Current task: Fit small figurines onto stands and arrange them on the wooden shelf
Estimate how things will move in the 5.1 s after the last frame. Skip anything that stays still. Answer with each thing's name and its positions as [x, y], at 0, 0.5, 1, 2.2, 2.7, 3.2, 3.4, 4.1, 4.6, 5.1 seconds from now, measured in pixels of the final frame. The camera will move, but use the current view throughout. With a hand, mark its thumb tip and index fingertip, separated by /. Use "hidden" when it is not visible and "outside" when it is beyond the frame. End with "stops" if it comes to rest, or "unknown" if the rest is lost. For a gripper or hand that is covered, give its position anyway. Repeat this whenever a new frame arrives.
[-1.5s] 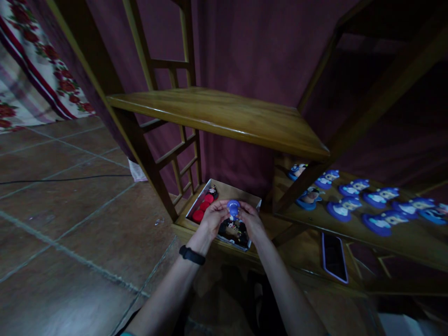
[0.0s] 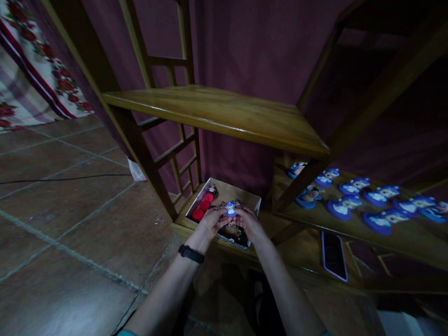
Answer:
purple and white figurine on purple base: [230, 208] [231, 207] [229, 207] [230, 207] [231, 207] [233, 207] [234, 206] [237, 210] [240, 213] [242, 212]
left hand: [228, 210]/[229, 208] [232, 213]/[232, 206] [235, 212]/[233, 208] [233, 214]/[234, 211] [232, 213]/[234, 209] [234, 216]/[236, 212] [234, 216]/[236, 208] [229, 219]/[233, 204] [232, 217]/[237, 205] [235, 219]/[241, 209]

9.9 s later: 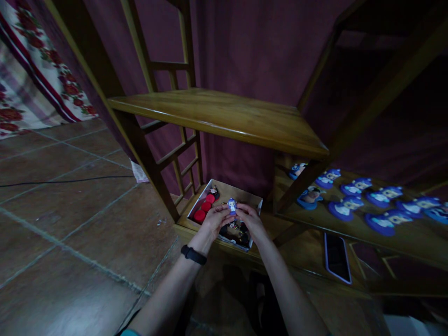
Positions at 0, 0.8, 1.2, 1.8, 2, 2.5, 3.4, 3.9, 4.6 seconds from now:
purple and white figurine on purple base: [232, 206] [235, 208] [235, 209] [235, 209] [234, 207] [235, 208] [236, 208] [235, 210] [236, 216]

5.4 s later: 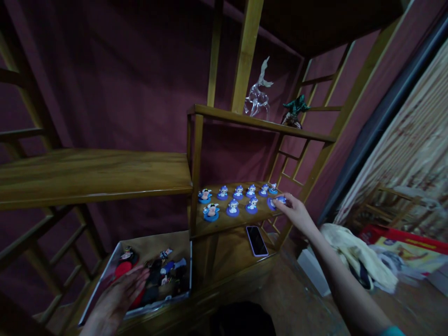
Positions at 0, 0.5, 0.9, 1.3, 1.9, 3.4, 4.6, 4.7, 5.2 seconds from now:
purple and white figurine on purple base: [276, 202] [267, 202] [273, 201] stops
left hand: [141, 276]/[142, 267] [139, 275]/[140, 266] [139, 275]/[141, 266] [140, 275]/[142, 265] [142, 275]/[145, 264] [142, 272]/[145, 262] [137, 272]/[138, 264] [134, 272]/[134, 265] [115, 279]/[113, 272]
right hand: [274, 202]/[274, 203] [265, 205]/[270, 207] [273, 203]/[277, 204] [277, 203]/[280, 198] [282, 189]/[278, 185] [265, 192]/[260, 189] [258, 225]/[252, 221] [241, 271]/[234, 271] [178, 262]/[171, 265]

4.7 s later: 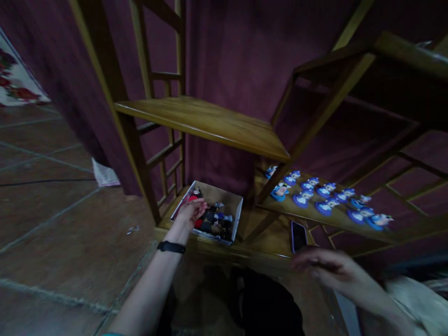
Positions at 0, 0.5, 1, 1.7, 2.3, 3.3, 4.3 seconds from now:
red round stand: [198, 223] [198, 223] [198, 223] [198, 223] [198, 223] [198, 220] [207, 207]
small pale blue and black figurine: [227, 218] [227, 218] [227, 218] [227, 218] [224, 218] [224, 203] [226, 200]
left hand: [202, 204]/[203, 199] [192, 202]/[191, 197] [189, 201]/[189, 196] [190, 201]/[190, 196] [183, 200]/[183, 195] [199, 217]/[199, 216] [207, 207]/[206, 202]
right hand: [307, 261]/[294, 255] [228, 214]/[223, 213] [220, 224]/[214, 213] [231, 210]/[226, 204] [229, 217]/[223, 216] [228, 204]/[228, 202] [230, 202]/[231, 200]

